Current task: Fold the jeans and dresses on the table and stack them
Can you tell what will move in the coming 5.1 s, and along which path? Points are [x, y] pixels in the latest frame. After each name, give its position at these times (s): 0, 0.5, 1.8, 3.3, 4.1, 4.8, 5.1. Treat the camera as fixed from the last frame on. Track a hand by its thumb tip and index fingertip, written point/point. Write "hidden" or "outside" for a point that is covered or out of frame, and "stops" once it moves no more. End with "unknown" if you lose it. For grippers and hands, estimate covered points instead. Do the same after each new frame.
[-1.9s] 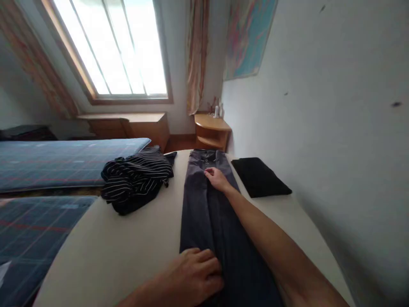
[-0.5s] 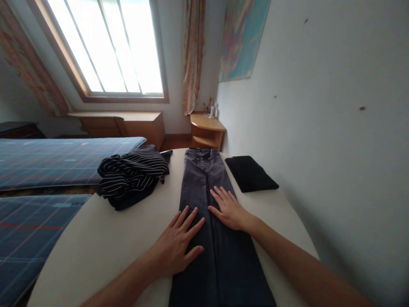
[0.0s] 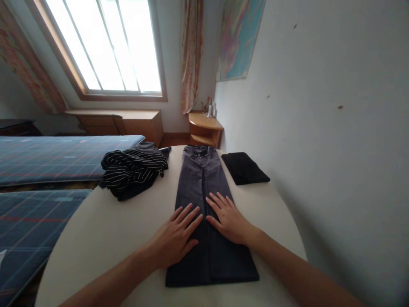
dark gray buttoned garment: [205, 203] [205, 203] [204, 205] [204, 207] [205, 208] [207, 215] [205, 221]
left hand: [196, 243]/[205, 218] [196, 280]/[202, 272] [202, 276]/[208, 278] [216, 281]/[214, 288] [206, 277]/[206, 284] [200, 296]/[211, 274] [196, 244]/[208, 240]
right hand: [206, 217]/[205, 199] [221, 286]/[214, 268] [235, 270]/[218, 262] [245, 290]/[227, 278] [220, 288]/[220, 282] [228, 298]/[220, 301] [226, 300]/outside

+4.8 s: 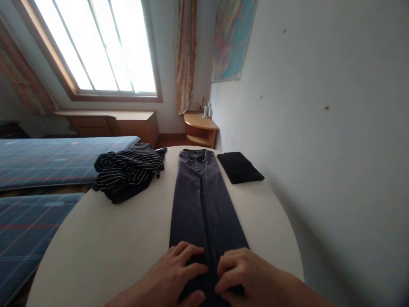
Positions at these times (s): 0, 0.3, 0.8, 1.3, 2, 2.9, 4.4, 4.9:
dark gray buttoned garment: [204, 215] [203, 220] [204, 220] [202, 212] [199, 202] [198, 201] [201, 204] [201, 204]
left hand: [198, 294]/[209, 272] [194, 243]/[205, 239] [194, 246]/[207, 222] [194, 207]/[193, 186] [195, 209]/[195, 187] stops
right hand: [226, 295]/[219, 298] [224, 297]/[220, 306] [220, 265]/[210, 230] [191, 168]/[193, 173] [185, 160]/[187, 160] [172, 159]/[178, 158] [182, 162]/[185, 162] [179, 164]/[180, 160]

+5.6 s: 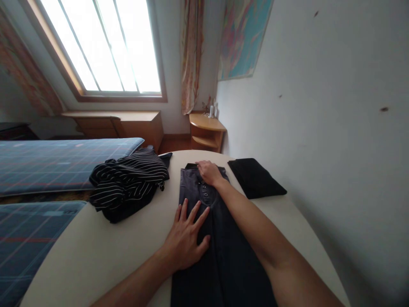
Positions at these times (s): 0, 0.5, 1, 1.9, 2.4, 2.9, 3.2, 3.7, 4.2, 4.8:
dark gray buttoned garment: [214, 229] [215, 231] [215, 227] [215, 229] [214, 235] [211, 224] [211, 217] [211, 232] stops
left hand: [207, 237]/[210, 208] [216, 241]/[224, 214] [229, 244]/[233, 214] [226, 238]/[230, 212] [204, 212]/[203, 196] [204, 191]/[203, 179] [205, 180]/[204, 170] [204, 218]/[204, 201] [199, 259]/[208, 232] outside/[220, 271]
right hand: [199, 166]/[196, 163] [225, 167]/[222, 168] [224, 164]/[222, 166] [215, 169]/[215, 165] [208, 183]/[213, 175] [209, 190]/[217, 181] [210, 189]/[215, 177] [208, 218]/[213, 201] outside/[200, 274] outside

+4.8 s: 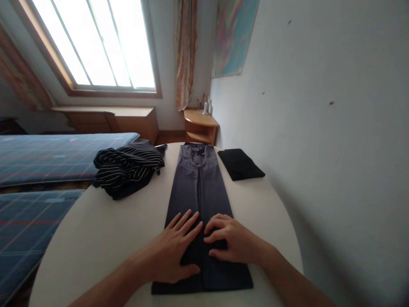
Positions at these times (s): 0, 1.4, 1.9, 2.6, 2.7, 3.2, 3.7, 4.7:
dark gray buttoned garment: [200, 205] [199, 205] [199, 205] [199, 205] [201, 211] [202, 195] [200, 190] [205, 230]
left hand: [193, 272]/[205, 225] [184, 279]/[193, 274] [173, 270]/[184, 267] [170, 265]/[189, 278] [167, 280]/[188, 300] [182, 194]/[189, 191] [182, 184]/[186, 177] [181, 225]/[184, 219]
right hand: [210, 256]/[204, 246] [208, 296]/[205, 272] [207, 267]/[199, 260] [238, 270]/[227, 276] [242, 283]/[232, 294] [227, 194]/[221, 191] [213, 183]/[211, 177] [224, 219]/[225, 218]

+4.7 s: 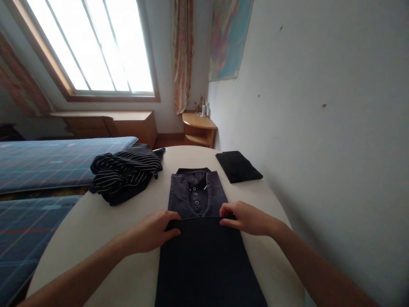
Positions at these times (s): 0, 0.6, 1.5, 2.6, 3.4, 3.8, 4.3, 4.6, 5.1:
dark gray buttoned garment: [203, 235] [201, 219] [203, 231] [202, 221] [197, 220] [196, 218] [196, 214] [194, 212] [195, 206]
left hand: [178, 230]/[182, 224] [181, 188]/[183, 186] [181, 180]/[181, 179] [177, 179]/[176, 175] [192, 197]/[192, 183] [215, 227]/[210, 202] [200, 219]/[208, 196] [197, 204]/[201, 188] [205, 212]/[205, 191]
right hand: [221, 224]/[222, 222] [211, 184]/[209, 183] [216, 178]/[216, 177] [212, 174]/[211, 170] [202, 184]/[204, 177] [215, 180]/[219, 180] [214, 180]/[215, 170] [202, 192]/[202, 180] [203, 185]/[207, 175]

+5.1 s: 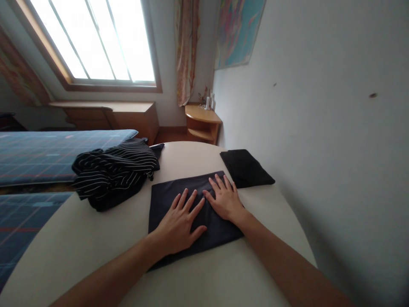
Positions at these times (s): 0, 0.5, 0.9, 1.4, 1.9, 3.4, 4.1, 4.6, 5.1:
dark gray buttoned garment: [194, 217] [195, 218] [196, 218] [197, 219] [197, 220] [200, 218] [207, 212] [199, 215] [188, 220]
left hand: [205, 228]/[207, 199] [200, 218]/[204, 196] [197, 217]/[198, 191] unknown
right hand: [204, 191]/[210, 178] [210, 190]/[212, 179] [221, 189]/[225, 179] [229, 188]/[235, 192] [229, 188]/[235, 194] [229, 185]/[223, 180] [234, 175]/[228, 169] [200, 173]/[194, 169] [162, 215]/[160, 212]

